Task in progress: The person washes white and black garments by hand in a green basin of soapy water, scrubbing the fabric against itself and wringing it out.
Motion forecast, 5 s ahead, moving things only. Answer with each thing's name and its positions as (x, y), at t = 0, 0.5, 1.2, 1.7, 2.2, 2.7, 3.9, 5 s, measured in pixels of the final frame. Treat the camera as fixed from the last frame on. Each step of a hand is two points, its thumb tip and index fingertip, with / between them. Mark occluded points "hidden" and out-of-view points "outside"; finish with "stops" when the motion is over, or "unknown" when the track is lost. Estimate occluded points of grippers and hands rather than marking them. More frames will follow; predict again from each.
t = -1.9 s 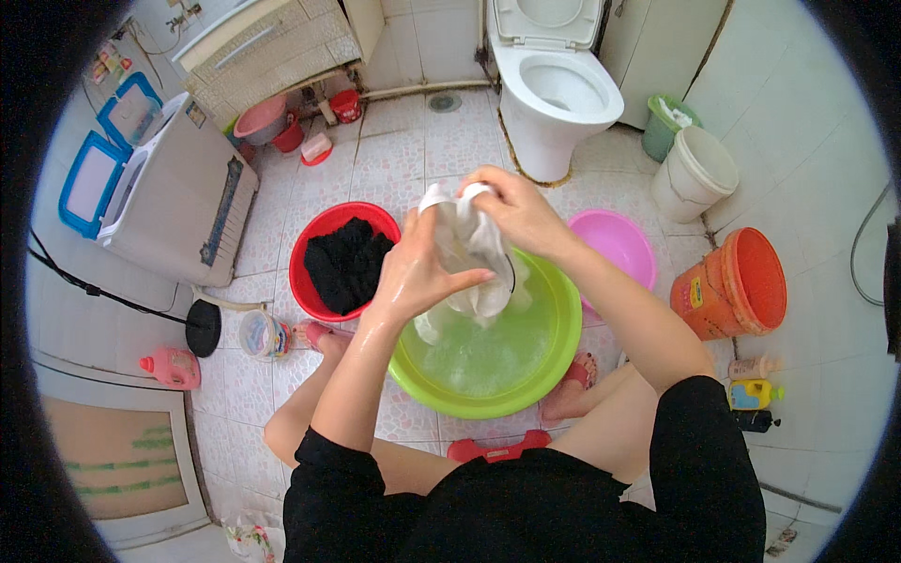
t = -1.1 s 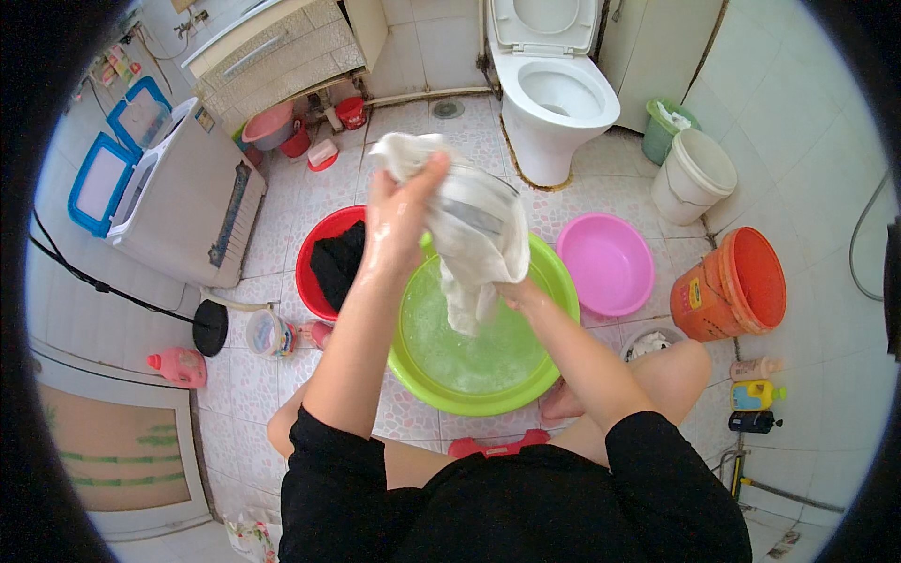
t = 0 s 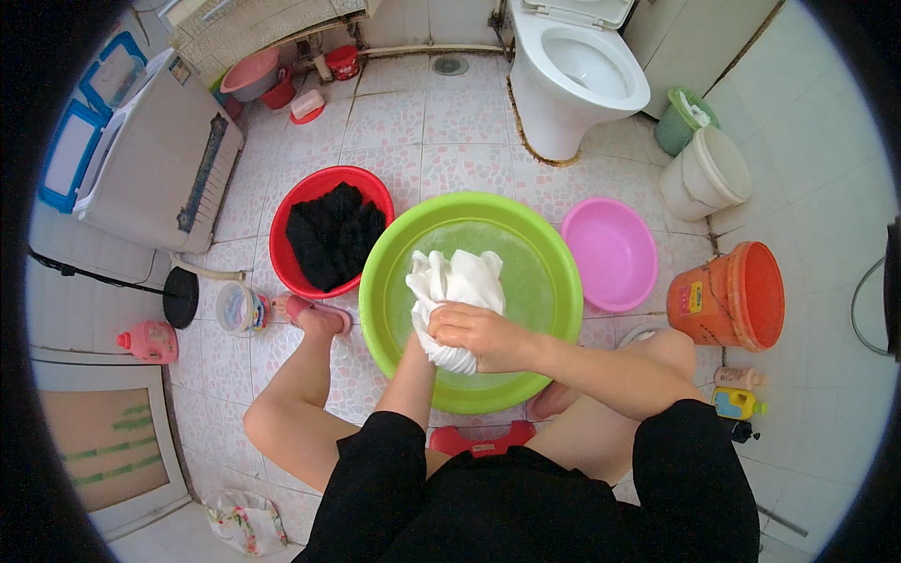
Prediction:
white garment: (455, 298) (470, 277) (485, 276) (464, 269) (479, 276) (466, 274) (522, 334) (511, 245)
left hand: (428, 259)/(467, 253) (416, 253)/(430, 229) (485, 277)/(489, 252) (423, 246)/(440, 236) (432, 252)/(464, 240) (447, 256)/(443, 242) (523, 344)/(531, 315) (607, 313)/(589, 302)
right hand: (453, 352)/(437, 340) (505, 270)/(506, 245) (499, 238)/(490, 237) (504, 247)/(502, 225) (509, 240)/(497, 227) (509, 219)/(497, 227) (488, 268)/(481, 271) (525, 228)/(490, 237)

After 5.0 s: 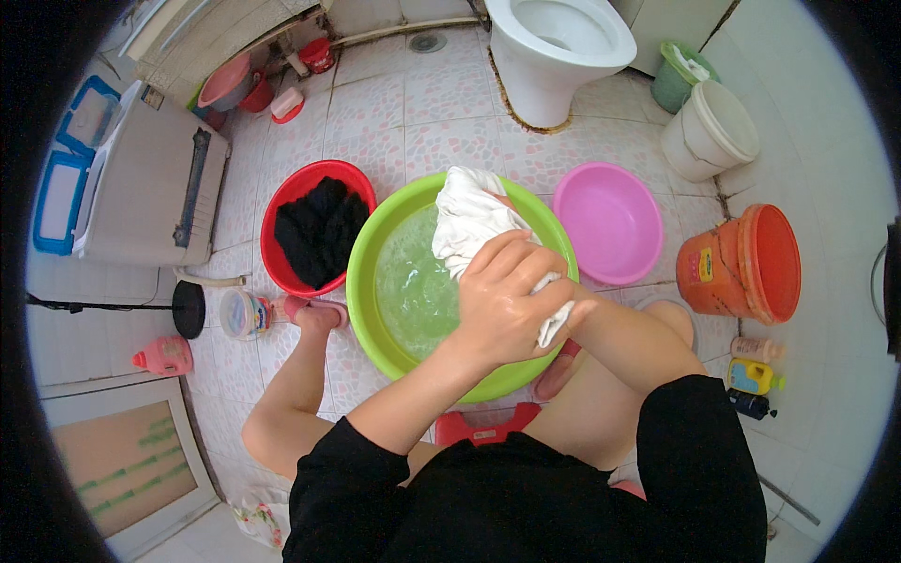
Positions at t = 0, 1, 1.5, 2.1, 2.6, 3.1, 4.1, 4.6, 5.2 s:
white garment: (476, 232) (644, 135) (713, 342) (662, 348) stops
left hand: (583, 302)/(560, 292) (624, 116)/(603, 90) (708, 352)/(703, 337) (696, 354)/(701, 344) (518, 189)/(528, 170) (307, 232)/(313, 214) (351, 262)/(339, 229) (338, 214)/(344, 199) (349, 212)/(347, 210)
right hand: (496, 210)/(460, 223) (683, 144)/(662, 126) (729, 347)/(735, 340) (641, 363)/(651, 354) (617, 275)/(615, 265) (559, 215)/(553, 204) (661, 499)/(662, 502) (550, 442)/(552, 437) (460, 352)/(453, 344)

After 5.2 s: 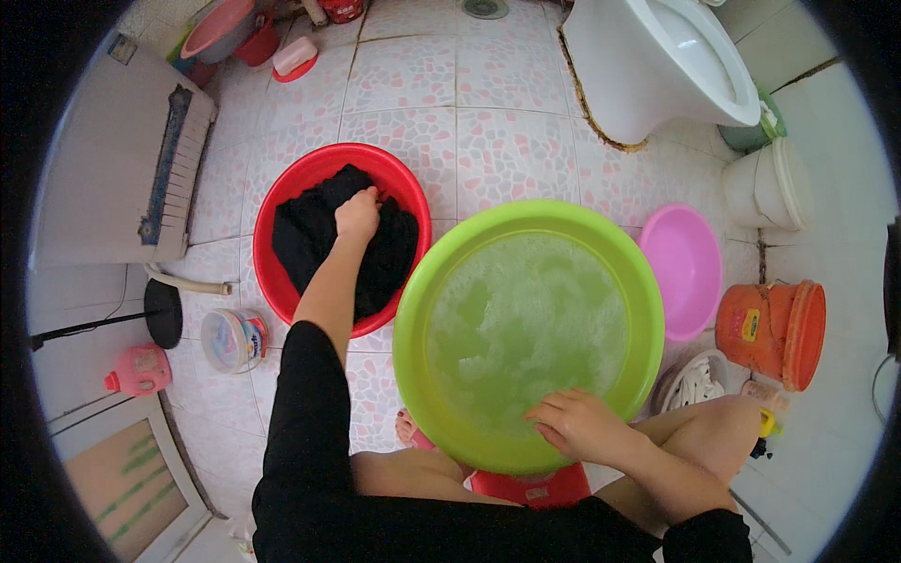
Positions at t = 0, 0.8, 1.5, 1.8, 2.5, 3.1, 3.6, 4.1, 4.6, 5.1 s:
dark blue denim shorts: (349, 225) (300, 261) (202, 86) (527, 452) (580, 400) (568, 394) (517, 331) (519, 337) (527, 315) (537, 344)
left hand: (377, 207)/(374, 203) (100, 142)/(107, 155) unknown
right hand: (542, 428)/(535, 418) (546, 414)/(535, 405) (544, 318)/(518, 283) (566, 335)/(540, 318) (583, 379)/(565, 336) (623, 352)/(623, 334) (541, 348)/(550, 329) (528, 332)/(537, 320) (572, 298)/(586, 292) (601, 283)/(601, 273)

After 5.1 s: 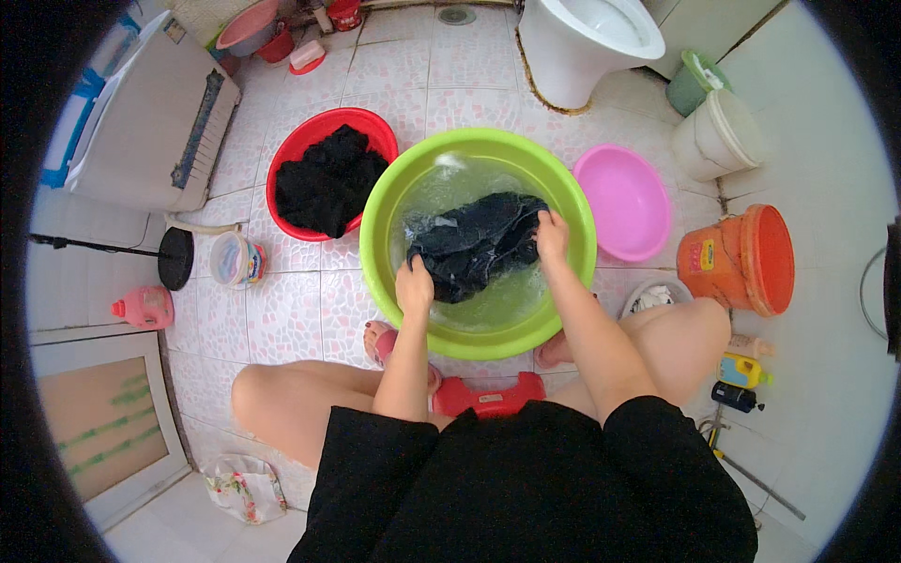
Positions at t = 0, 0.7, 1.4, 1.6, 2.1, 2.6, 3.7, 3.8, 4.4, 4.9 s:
dark blue denim shorts: (476, 245) (477, 258) (478, 262) (477, 257) (460, 258) (469, 278) (492, 160) (499, 156) (463, 226) (473, 258)
left hand: (416, 253)/(412, 260) (387, 253)/(387, 235) (367, 234)/(381, 226) (334, 238)/(358, 199) (431, 268)/(417, 266) (477, 300)/(466, 288) (303, 102)/(346, 93) (289, 94)/(335, 83) (372, 199)/(374, 210) (476, 289)/(466, 252)
right hand: (537, 207)/(542, 206) (559, 249)/(562, 239) (577, 225)/(570, 216) (609, 208)/(602, 198) (489, 270)/(498, 249) (499, 285)/(505, 273) (642, 86)/(615, 82) (659, 76)/(627, 70) (555, 185)/(547, 189) (491, 277)/(494, 244)

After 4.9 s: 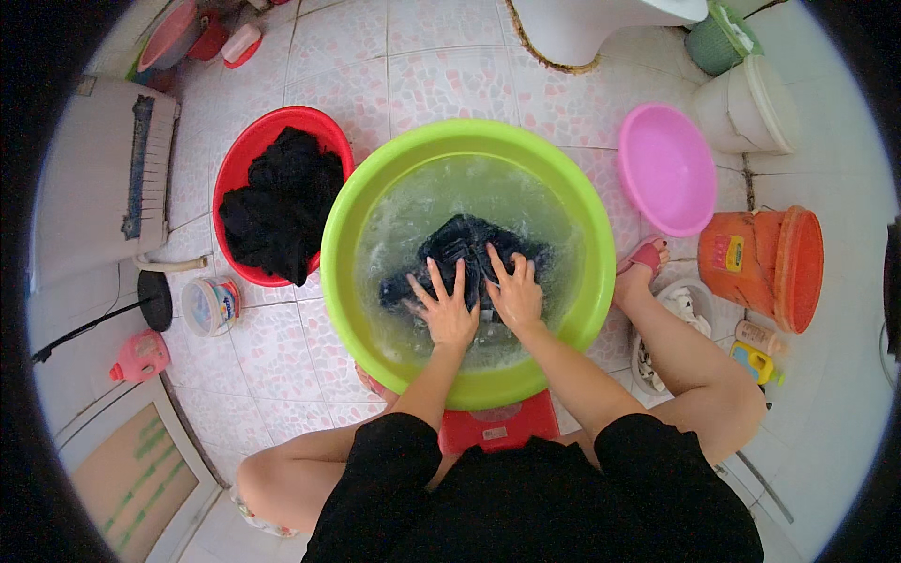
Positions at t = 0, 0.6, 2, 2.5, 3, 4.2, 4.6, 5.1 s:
dark blue denim shorts: (469, 265) (471, 258) (440, 261) (465, 249) (466, 261) (480, 372) (509, 387) (461, 295)
left hand: (474, 299)/(459, 260) (455, 245)/(449, 241) (209, 225)/(275, 192) (463, 277)/(447, 239) (465, 277)/(455, 249) (58, 360)/(109, 146) (101, 321)/(138, 301) (405, 295)/(405, 298)
right hand: (491, 283)/(492, 247) (490, 238)/(497, 219) (665, 135)/(621, 121) (488, 254)/(495, 230) (494, 261)/(501, 244) (828, 172)/(776, 88) (821, 218)/(817, 166) (511, 311)/(501, 303)

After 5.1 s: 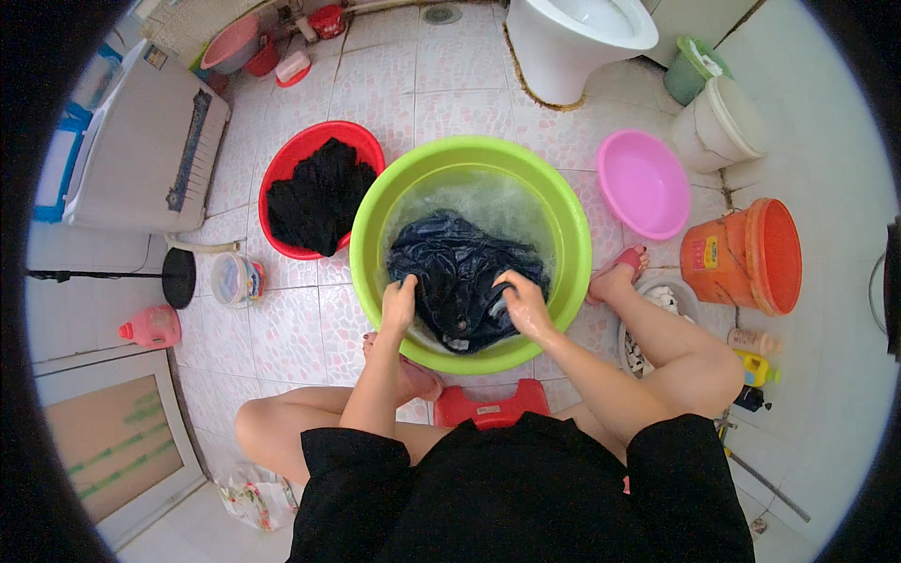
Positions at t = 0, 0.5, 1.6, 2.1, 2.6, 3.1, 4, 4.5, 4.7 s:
dark blue denim shorts: (462, 279) (459, 277) (475, 296) (474, 278) (477, 269) (480, 287) (483, 271) (490, 278) (484, 264)
left hand: (414, 276)/(414, 285) (439, 274)/(422, 245) (435, 270)/(433, 277) (431, 262)/(452, 255) (438, 257)/(417, 246) (446, 266)/(426, 260) (452, 240)/(468, 241) (461, 247)/(477, 251) (436, 236)/(428, 239)
right hand: (503, 291)/(495, 285) (483, 263)/(483, 237) (486, 244)/(497, 227) (426, 296)/(436, 285) (504, 219)/(510, 199) (493, 249)/(502, 228) (474, 236)/(484, 228) (482, 221)/(488, 224) (504, 204)/(509, 206)

